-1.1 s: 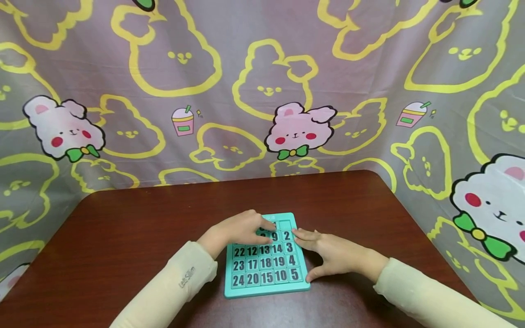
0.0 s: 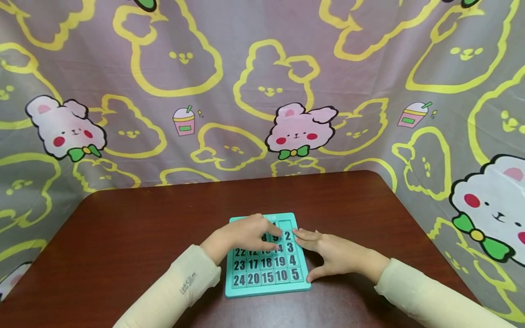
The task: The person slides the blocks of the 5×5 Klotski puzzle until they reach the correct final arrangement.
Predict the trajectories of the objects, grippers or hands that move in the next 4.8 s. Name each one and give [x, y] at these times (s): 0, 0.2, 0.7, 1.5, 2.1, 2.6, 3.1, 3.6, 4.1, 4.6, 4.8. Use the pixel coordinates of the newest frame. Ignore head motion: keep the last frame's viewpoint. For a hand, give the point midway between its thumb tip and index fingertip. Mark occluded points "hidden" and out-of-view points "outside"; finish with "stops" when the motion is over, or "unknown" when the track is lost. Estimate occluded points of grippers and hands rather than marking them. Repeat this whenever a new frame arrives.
teal number 2 tile: [288, 236] [288, 236] [287, 237] [287, 231] [285, 225] stops
teal number 3 tile: [290, 247] [290, 247] [290, 247] [290, 247] [290, 247] [290, 247] [290, 247] [290, 248] [290, 246] [287, 238] [287, 236]
left hand: [283, 245] [285, 246] [290, 250] [290, 245] [288, 239] [287, 236] [286, 243] [290, 259] [290, 260] [288, 252] [288, 249]

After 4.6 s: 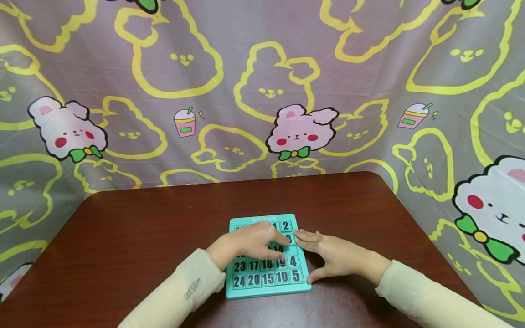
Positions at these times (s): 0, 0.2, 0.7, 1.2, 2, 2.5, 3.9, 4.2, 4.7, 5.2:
teal number 4 tile: [293, 261] [293, 261] [293, 261] [293, 261] [292, 258] [290, 249] stops
teal number 5 tile: [296, 276] [296, 276] [296, 276] [296, 276] [296, 276] [296, 276] [294, 275] [294, 271] [292, 261] [292, 261]
left hand: [289, 253] [288, 250] [288, 251] [291, 266] [293, 273] [291, 262] [295, 291] [293, 286] [292, 275] [289, 276]

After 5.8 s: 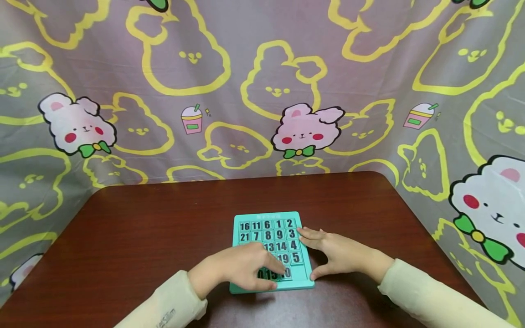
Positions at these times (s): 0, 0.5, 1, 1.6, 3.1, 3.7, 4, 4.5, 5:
teal number 10 tile: [285, 272] [286, 273] [293, 272] [298, 272] stops
teal number 15 tile: [272, 274] [272, 274] [272, 274] hidden [272, 273] [279, 272] [285, 272] stops
left hand: [282, 282] [287, 285] [294, 284] [300, 284] [266, 287] [274, 287] [281, 288] [273, 283] [254, 283]

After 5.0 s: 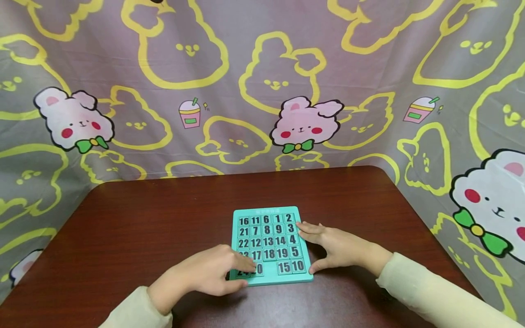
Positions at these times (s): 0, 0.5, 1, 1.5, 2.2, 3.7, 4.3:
teal number 20 tile: [257, 269] [257, 269] [264, 268] [270, 268] stops
teal number 24 tile: [243, 272] [243, 272] [243, 272] [243, 272] [243, 272] [256, 269] [257, 269]
left hand: [252, 278] [254, 282] [262, 282] [269, 282] [253, 276] [253, 280] [247, 271]

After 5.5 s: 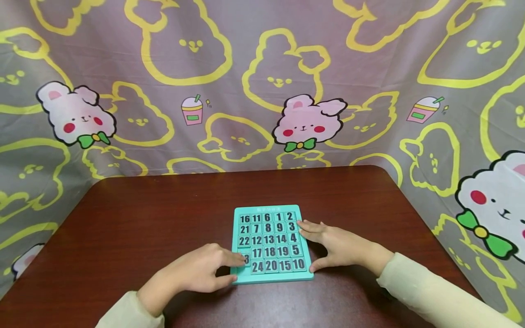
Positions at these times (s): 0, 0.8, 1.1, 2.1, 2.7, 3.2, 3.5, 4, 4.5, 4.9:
teal number 22 tile: [244, 241] [244, 241] [244, 241] [244, 241] [244, 248] [244, 254] stops
left hand: [241, 273] [240, 279] [240, 278] [243, 252] [242, 260] [241, 267] [241, 263] [244, 248] [245, 240] [244, 242]

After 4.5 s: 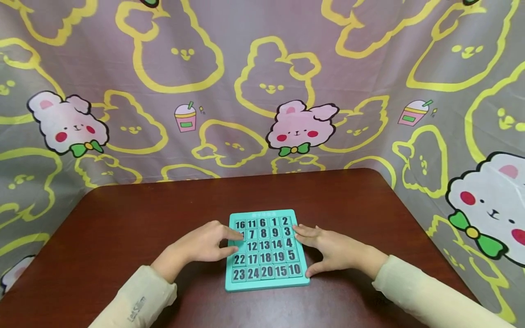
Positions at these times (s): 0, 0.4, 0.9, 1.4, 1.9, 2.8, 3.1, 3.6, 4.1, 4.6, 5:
teal number 21 tile: [240, 235] [240, 236] [240, 245] stops
left hand: [241, 245] [239, 247] [238, 256] [238, 260] [239, 251] [241, 235] [240, 239] [238, 246] [238, 247] [250, 236] [254, 234]

